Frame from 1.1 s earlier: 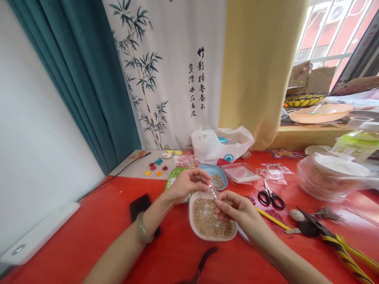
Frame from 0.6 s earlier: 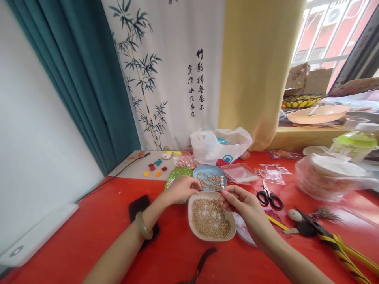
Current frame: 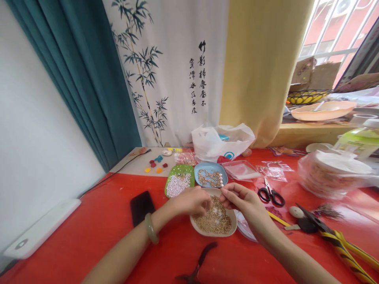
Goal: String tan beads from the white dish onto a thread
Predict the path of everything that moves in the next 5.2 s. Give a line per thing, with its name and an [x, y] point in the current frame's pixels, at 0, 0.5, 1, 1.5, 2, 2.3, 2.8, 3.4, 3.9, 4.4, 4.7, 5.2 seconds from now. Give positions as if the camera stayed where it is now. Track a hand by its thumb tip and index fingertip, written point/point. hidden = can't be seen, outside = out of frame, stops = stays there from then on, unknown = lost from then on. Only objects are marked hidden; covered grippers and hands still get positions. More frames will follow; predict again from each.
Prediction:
beaded thread: [221, 182] [217, 186] [213, 189] [212, 191] [212, 191] [213, 190] [215, 186] [217, 183] [213, 188] [211, 191] stops
left hand: [205, 216]/[209, 213] [212, 184]/[213, 184] [207, 177]/[205, 173] [208, 179]/[206, 175] [208, 179]/[206, 176] [210, 181]/[210, 174] [206, 172]/[207, 174] [191, 191]/[193, 189] [203, 176]/[202, 173] [206, 175]/[205, 173] [207, 177]/[206, 174] [208, 178]/[206, 175]
right hand: [221, 190]/[223, 194] [218, 192]/[220, 200] [213, 198]/[218, 206] [212, 200]/[217, 209] [212, 200]/[217, 207] [213, 198]/[218, 207] [216, 194]/[219, 201] [217, 191]/[219, 197] [213, 196]/[218, 206] [212, 202]/[217, 211] stops

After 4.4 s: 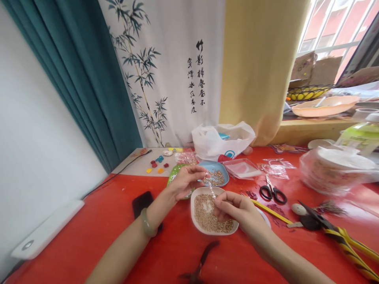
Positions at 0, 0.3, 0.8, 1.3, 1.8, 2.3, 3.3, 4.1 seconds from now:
beaded thread: [211, 189] [212, 190] [212, 190] [211, 190] [212, 190] [212, 189] [213, 186] [225, 182]
left hand: [207, 174]/[205, 172] [207, 176]/[206, 173] [208, 177]/[206, 174] [209, 177]/[207, 174] [208, 177]/[207, 174] [210, 180]/[209, 176] [210, 177]/[208, 179] [226, 180]/[224, 181]
right hand: [213, 200]/[218, 209] [212, 199]/[218, 209] [212, 199]/[218, 209] [213, 200]/[218, 210] [213, 199]/[218, 210] [213, 196]/[218, 207] [218, 189]/[216, 189] [214, 186]/[214, 191]

